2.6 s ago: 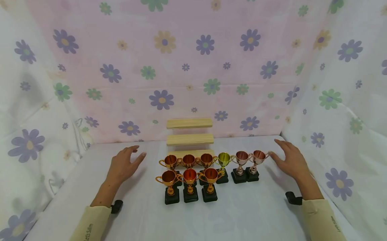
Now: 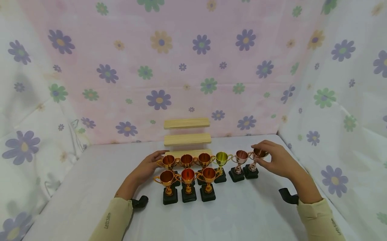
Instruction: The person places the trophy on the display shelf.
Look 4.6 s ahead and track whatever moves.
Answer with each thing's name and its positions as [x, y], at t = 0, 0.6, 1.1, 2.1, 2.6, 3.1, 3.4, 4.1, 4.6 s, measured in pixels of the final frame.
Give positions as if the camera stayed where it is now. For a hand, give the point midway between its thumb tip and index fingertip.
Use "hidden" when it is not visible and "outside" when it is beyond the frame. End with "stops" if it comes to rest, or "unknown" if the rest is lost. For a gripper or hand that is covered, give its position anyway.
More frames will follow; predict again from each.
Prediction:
rose-gold trophy with black base: [255, 164] [259, 158] [258, 144] [238, 117] [222, 107] [205, 102] [195, 103] [185, 105] [176, 106]
right hand: [249, 154] [253, 149] [252, 135] [231, 107] [215, 95] [198, 90] [187, 91] [176, 92] [167, 94]

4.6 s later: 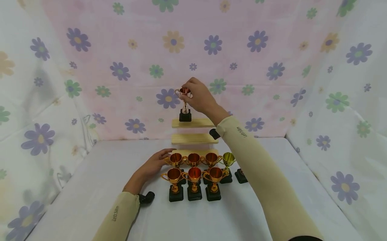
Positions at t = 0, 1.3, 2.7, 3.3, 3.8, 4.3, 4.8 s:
right hand: [177, 93] [172, 98] [189, 88] [207, 95] [222, 111] [236, 129] [244, 144]

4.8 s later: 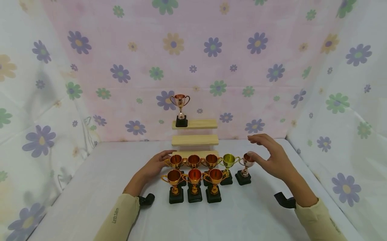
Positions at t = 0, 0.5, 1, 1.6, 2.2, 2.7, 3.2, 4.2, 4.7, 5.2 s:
rose-gold trophy with black base: [246, 169] [246, 169] [246, 169] [246, 168] [247, 167] [248, 164] [249, 158] [238, 137] [228, 129] [219, 119]
right hand: [244, 146] [243, 156] [242, 160] [242, 161] [244, 158] [245, 153] [246, 148] [234, 127] [223, 118] [213, 108]

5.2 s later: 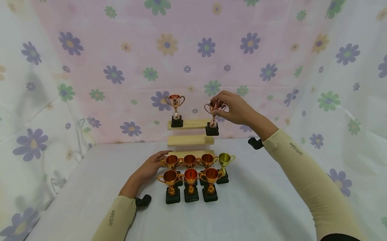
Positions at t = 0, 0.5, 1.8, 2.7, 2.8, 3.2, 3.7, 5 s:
rose-gold trophy with black base: [213, 118] [206, 112] [194, 109] [191, 110] stops
right hand: [208, 108] [199, 101] [186, 97] [183, 99] [183, 99] [184, 98] [189, 100] [216, 134]

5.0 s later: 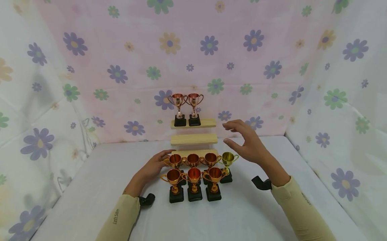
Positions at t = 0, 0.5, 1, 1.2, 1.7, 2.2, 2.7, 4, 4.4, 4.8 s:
yellow-gold trophy with black base: [227, 167] [227, 167] [227, 167] [227, 167] [227, 167] [227, 167] [229, 164] [228, 142] [227, 133] [226, 125]
right hand: [219, 133] [224, 148] [219, 158] [218, 159] [218, 161] [219, 160] [221, 158] [223, 133] [221, 124] [219, 115]

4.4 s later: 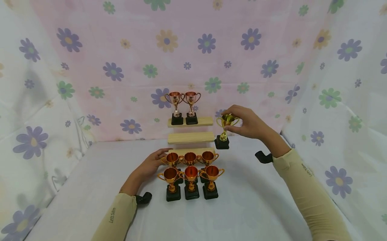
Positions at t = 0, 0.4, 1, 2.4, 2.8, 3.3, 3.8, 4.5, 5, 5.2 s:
yellow-gold trophy with black base: [224, 132] [223, 124] [217, 115] [208, 108] stops
right hand: [218, 123] [217, 114] [210, 105] [201, 97] [200, 97] [200, 97] [201, 96] [208, 94] [218, 109] [219, 117]

